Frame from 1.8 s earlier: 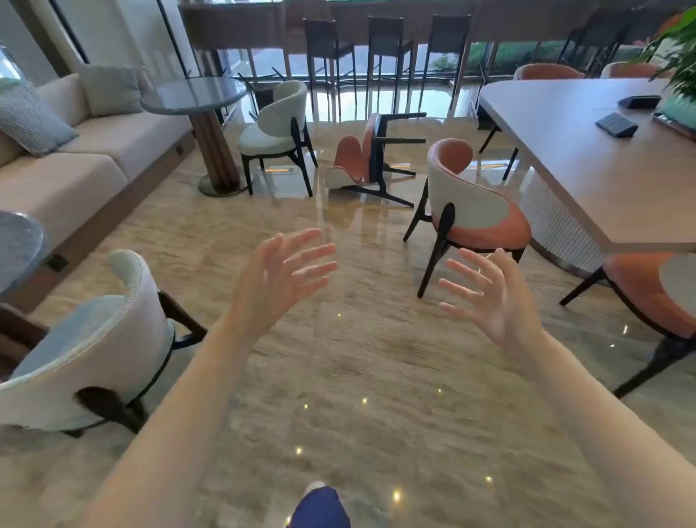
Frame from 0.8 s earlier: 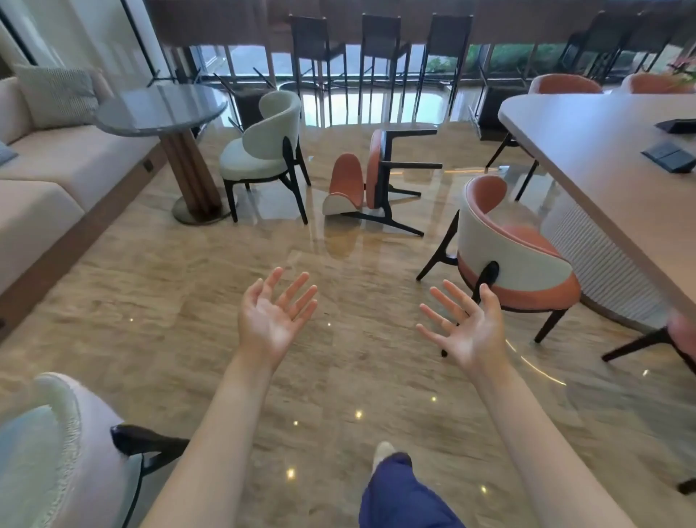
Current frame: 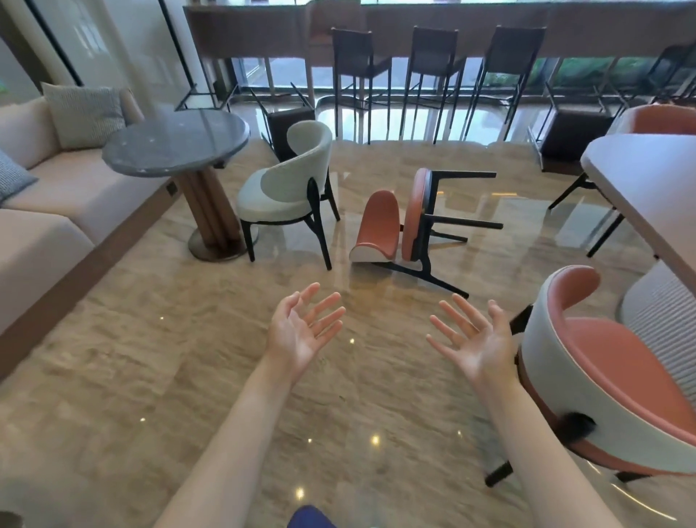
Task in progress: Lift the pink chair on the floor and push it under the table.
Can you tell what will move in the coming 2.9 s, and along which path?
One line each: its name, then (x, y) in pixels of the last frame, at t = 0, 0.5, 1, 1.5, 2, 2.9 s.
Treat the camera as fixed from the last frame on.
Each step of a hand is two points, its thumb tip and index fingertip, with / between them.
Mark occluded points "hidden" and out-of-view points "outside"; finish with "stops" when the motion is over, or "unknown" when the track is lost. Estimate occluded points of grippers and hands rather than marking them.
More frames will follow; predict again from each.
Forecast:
left hand: (301, 296)/(320, 288) (286, 199)/(301, 199) (300, 159)/(312, 162) (334, 128)/(345, 133) (351, 123)/(360, 128) (366, 205)/(371, 209)
right hand: (486, 303)/(452, 300) (402, 209)/(384, 211) (390, 168)/(378, 173) (409, 140)/(398, 145) (410, 133)/(399, 138) (387, 218)/(382, 219)

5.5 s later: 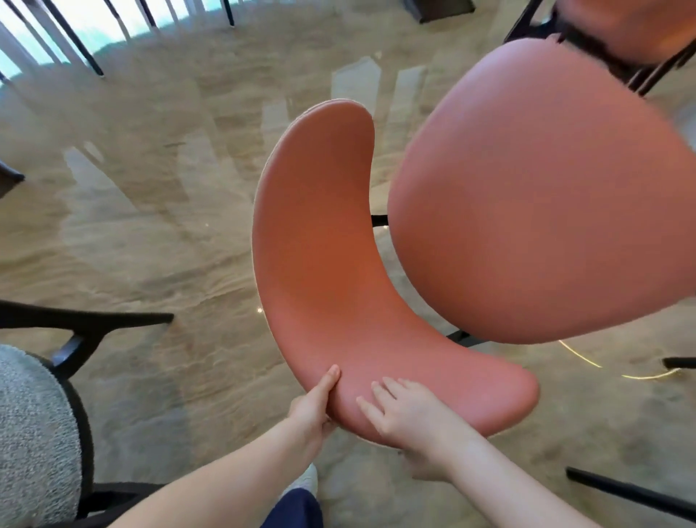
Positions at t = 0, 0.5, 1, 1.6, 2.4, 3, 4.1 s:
pink chair with curved back: (435, 267) (512, 212) (580, 170) (614, 147) (687, 117) outside outside
left hand: (345, 370)/(335, 388) (475, 308)/(456, 330) (529, 182)/(505, 202) (599, 143)/(560, 168) outside outside outside
right hand: (407, 445)/(366, 391) (575, 311)/(600, 333) (610, 224)/(615, 251) outside outside outside outside

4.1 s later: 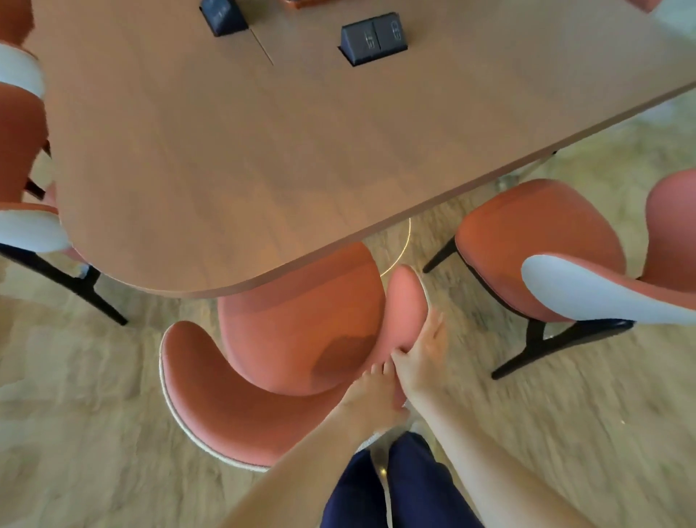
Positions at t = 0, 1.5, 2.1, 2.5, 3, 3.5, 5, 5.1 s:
pink chair with curved back: (299, 354) (331, 326) (332, 313) (331, 320) (329, 322) (317, 326) (311, 322) (311, 322)
left hand: (409, 405)/(395, 351) (442, 293)/(414, 277) (374, 301)/(353, 292) (257, 375)/(268, 368) (244, 379)/(264, 356) (222, 372)/(245, 362) (200, 110)/(266, 120) (254, 95)/(325, 110)
right hand: (398, 353)/(429, 310) (419, 266)/(432, 264) (380, 279)/(380, 242) (256, 377)/(270, 361) (281, 401)/(276, 356) (257, 395)/(254, 348) (429, 151)/(373, 162) (522, 156)/(449, 164)

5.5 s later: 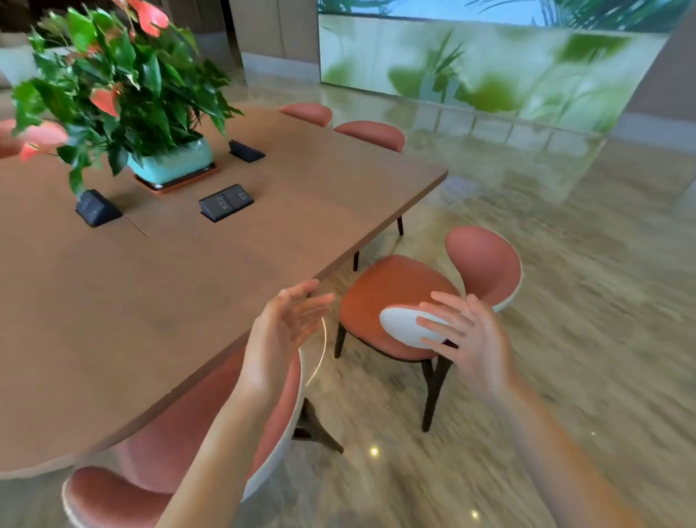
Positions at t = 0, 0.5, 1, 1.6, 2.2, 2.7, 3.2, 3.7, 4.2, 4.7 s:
pink chair with curved back: (424, 305) (424, 305) (424, 305) (424, 305) (424, 305) (424, 305) (446, 294) (445, 302) (427, 300) (412, 305)
left hand: (288, 289)/(320, 286) (451, 281)/(468, 282) (445, 238)/(465, 241) (413, 182)/(429, 187) (393, 209)/(400, 207) (453, 251)/(451, 250) (457, 313)/(450, 296) (445, 325)/(441, 320) (389, 310)/(393, 309) (365, 314)/(370, 309)
right hand: (465, 295)/(431, 298) (617, 305)/(569, 302) (590, 257)/(554, 260) (524, 191)/(500, 198) (460, 180)/(445, 192) (475, 241)/(453, 226) (483, 313)/(458, 300) (495, 334)/(471, 323) (414, 306)/(401, 289) (388, 318)/(379, 299)

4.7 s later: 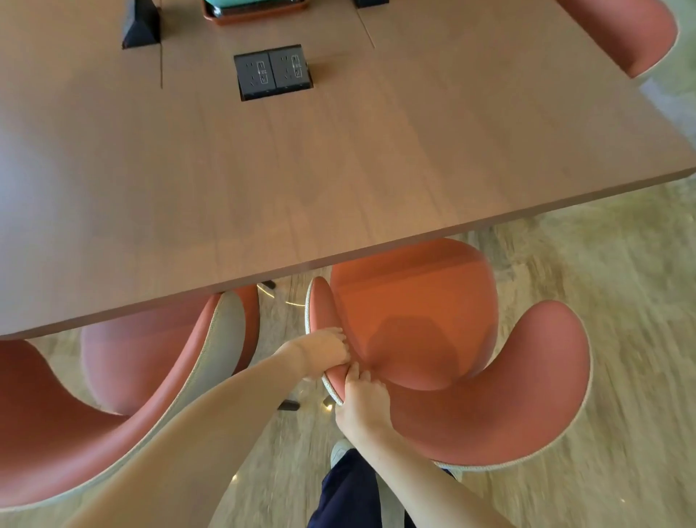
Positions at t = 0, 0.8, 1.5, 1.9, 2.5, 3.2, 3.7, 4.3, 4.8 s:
pink chair with curved back: (440, 354) (424, 345) (421, 347) (420, 347) (424, 342) (452, 321) (460, 305) stops
left hand: (324, 363)/(343, 355) (459, 439)/(461, 375) (569, 433)/(529, 378) (554, 426)/(523, 389) (542, 421)/(522, 382) (569, 371)/(542, 338) (577, 340)/(548, 313) (574, 326)/(541, 306) (568, 315)/(535, 291)
right hand: (342, 400)/(358, 356) (537, 396)/(504, 357) (576, 393)/(530, 366) (569, 390)/(526, 372) (564, 390)/(517, 369) (580, 337)/(536, 325) (582, 306)/(541, 300) (573, 297)/(534, 291) (572, 276)/(531, 276)

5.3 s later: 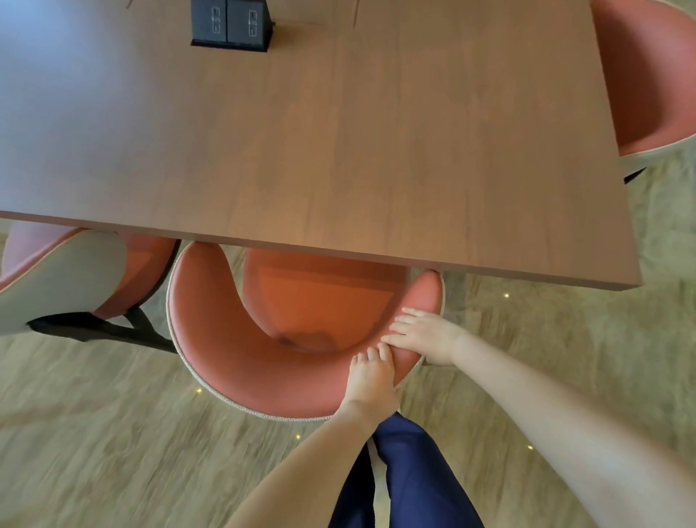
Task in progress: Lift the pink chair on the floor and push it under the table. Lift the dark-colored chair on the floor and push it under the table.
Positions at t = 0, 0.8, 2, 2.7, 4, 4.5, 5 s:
pink chair with curved back: (304, 327) (325, 340) (325, 340) hidden hidden hidden hidden
left hand: (387, 382)/(376, 341) (253, 337)/(284, 323) unknown
right hand: (420, 345)/(381, 331) (388, 257)/(351, 278) unknown

